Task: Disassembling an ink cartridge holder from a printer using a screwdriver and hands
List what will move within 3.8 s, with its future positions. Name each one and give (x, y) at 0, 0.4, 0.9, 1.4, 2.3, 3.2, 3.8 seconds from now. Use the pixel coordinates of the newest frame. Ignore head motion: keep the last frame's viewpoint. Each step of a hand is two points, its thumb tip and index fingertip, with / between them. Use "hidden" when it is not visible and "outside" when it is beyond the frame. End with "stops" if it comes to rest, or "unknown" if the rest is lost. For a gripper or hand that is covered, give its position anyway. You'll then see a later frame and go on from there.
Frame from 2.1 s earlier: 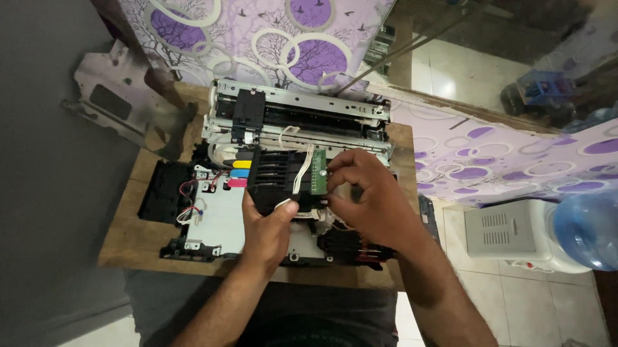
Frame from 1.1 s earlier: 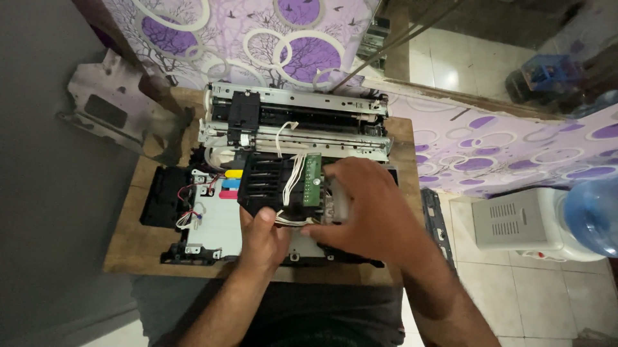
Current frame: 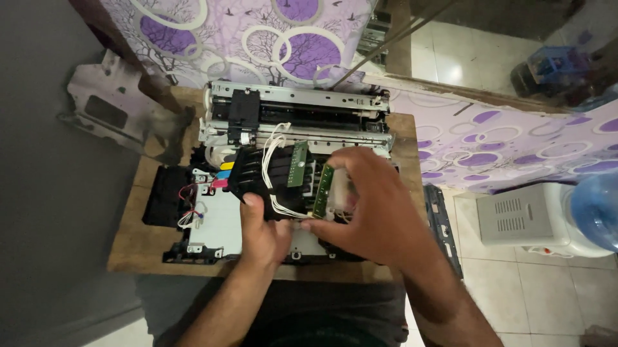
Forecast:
black ink cartridge holder: (270, 177) (268, 177) (269, 175) (287, 184) (278, 175) (253, 164) (250, 163)
narrow green circuit board: (323, 191) (322, 192) (320, 207) (362, 219) (354, 204) hidden hidden
left hand: (250, 198)/(272, 157) (273, 202)/(261, 163) (271, 198)/(263, 168) (315, 206)/(306, 198) (301, 196)/(270, 173) (255, 177)/(247, 163) (251, 176)/(247, 161)
right hand: (304, 227)/(328, 164) (306, 231)/(327, 164) (306, 228)/(335, 182) (327, 237)/(374, 200) (360, 211)/(357, 190) (357, 191)/(352, 186) (359, 188)/(361, 192)

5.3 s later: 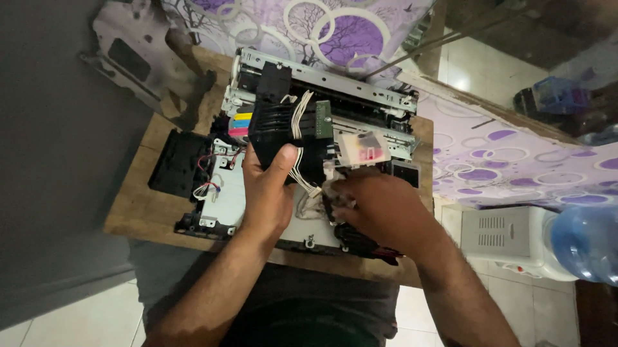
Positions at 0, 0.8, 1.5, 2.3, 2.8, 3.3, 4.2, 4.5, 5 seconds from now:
black ink cartridge holder: (290, 133) (282, 134) (278, 134) (281, 134) (283, 131) (285, 135) (290, 140) (301, 139) (291, 136)
black and red multi-bit screwdriver: (369, 246) (369, 246) (369, 246) (369, 246) (369, 246) (369, 246) (369, 246) (369, 246) (360, 231)
crumpled stained white tissue: (337, 196) (365, 191) (393, 186) (318, 288) (336, 288) (349, 300) (137, 209) (154, 206) (154, 206)
left hand: (294, 142)/(280, 125) (289, 152)/(276, 130) (283, 148)/(275, 130) (283, 151)/(274, 126) (282, 148)/(274, 122) (286, 150)/(280, 125) (287, 148)/(276, 131) (300, 151)/(296, 127) (286, 154)/(281, 121)
right hand: (338, 211)/(338, 199) (352, 201)/(358, 199) (393, 193)/(386, 180) (325, 282)/(301, 230) (351, 287)/(330, 230) (367, 317)/(337, 268) (132, 265)/(104, 229) (332, 334)/(324, 318) (363, 250)/(360, 215)

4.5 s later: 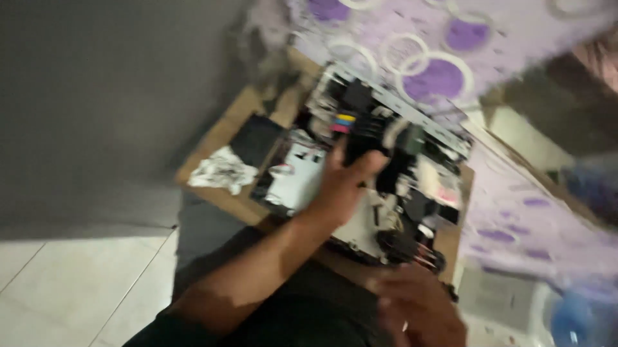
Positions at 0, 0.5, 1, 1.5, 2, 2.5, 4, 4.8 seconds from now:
black ink cartridge holder: (379, 147) (372, 143) (373, 145) (383, 163) (388, 168) (390, 175) (397, 180) (394, 182)
black and red multi-bit screwdriver: (411, 253) (410, 244) (469, 287) (551, 299) (526, 299) (534, 297) (485, 264) (485, 264)
left hand: (379, 157)/(374, 136) (369, 156)/(363, 127) (368, 158)/(367, 133) (383, 165)/(376, 145) (392, 173)/(386, 154) (392, 189)/(376, 158) (403, 180)/(394, 164) (399, 201)/(393, 178)
right hand: (390, 321)/(383, 306) (404, 263)/(411, 229) (467, 304)/(468, 278) (530, 318)/(552, 283) (512, 309)/(494, 288) (515, 291)/(519, 258) (410, 237)/(425, 223) (421, 228)/(428, 222)

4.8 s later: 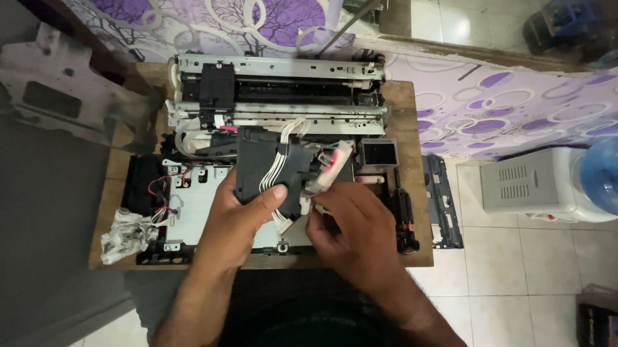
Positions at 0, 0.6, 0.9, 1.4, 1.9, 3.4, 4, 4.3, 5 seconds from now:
black ink cartridge holder: (272, 168) (267, 168) (266, 165) (257, 163) (260, 172) (254, 175) (256, 170) stops
black and red multi-bit screwdriver: (404, 218) (404, 218) (404, 218) (404, 218) (404, 218) (572, 278) hidden hidden (495, 282)
left hand: (281, 189)/(277, 160) (274, 184)/(266, 165) (269, 180)/(264, 158) (250, 176)/(255, 155) (253, 188)/(255, 158) (248, 187)/(257, 158) (248, 183)/(268, 164) (247, 181)/(261, 162) (244, 182)/(268, 166)
right hand: (317, 206)/(315, 200) (331, 190)/(328, 184) (343, 223)/(335, 216) (325, 210)/(316, 214) (427, 222)/(460, 191) (561, 264)/outside (521, 304)/(473, 233) (512, 257)/(450, 207) (484, 244)/(434, 202)

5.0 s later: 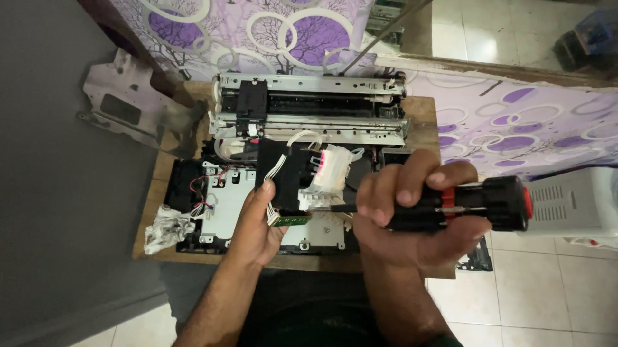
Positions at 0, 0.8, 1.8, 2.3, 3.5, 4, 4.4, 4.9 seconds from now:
black and red multi-bit screwdriver: (449, 207) (441, 215) (419, 242) (405, 272) (435, 275) (429, 261) (419, 273) (407, 275)
left hand: (270, 182)/(291, 171) (267, 180)/(293, 168) (259, 183)/(282, 169) (259, 183)/(284, 167) (287, 209)/(284, 172) (290, 212)/(267, 230) (292, 210)/(283, 208) (286, 205)/(290, 198)
right hand: (479, 225)/(435, 190) (484, 239)/(427, 203) (433, 262)/(504, 230) (523, 283)/(471, 220) (549, 305)/(502, 217) (511, 323)/(508, 212) (506, 324)/(495, 220) (547, 294)/(498, 200)

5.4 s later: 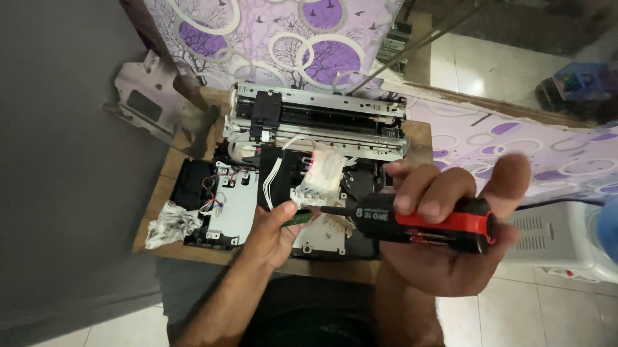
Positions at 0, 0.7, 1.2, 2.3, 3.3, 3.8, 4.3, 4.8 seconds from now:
black and red multi-bit screwdriver: (423, 221) (422, 218) (421, 214) (409, 221) (415, 204) (403, 216) (407, 210) (416, 193)
left hand: (294, 206)/(295, 200) (291, 203)/(294, 183) (291, 203)/(299, 185) (288, 201)/(288, 194) (291, 200)/(293, 191) (290, 200)/(293, 181) stops
right hand: (508, 230)/(513, 161) (476, 270)/(474, 192) (478, 211)/(475, 193) (475, 283)/(498, 175) (480, 214)/(477, 178) (467, 286)/(463, 183) (423, 256)/(472, 177) (471, 208)/(489, 137)

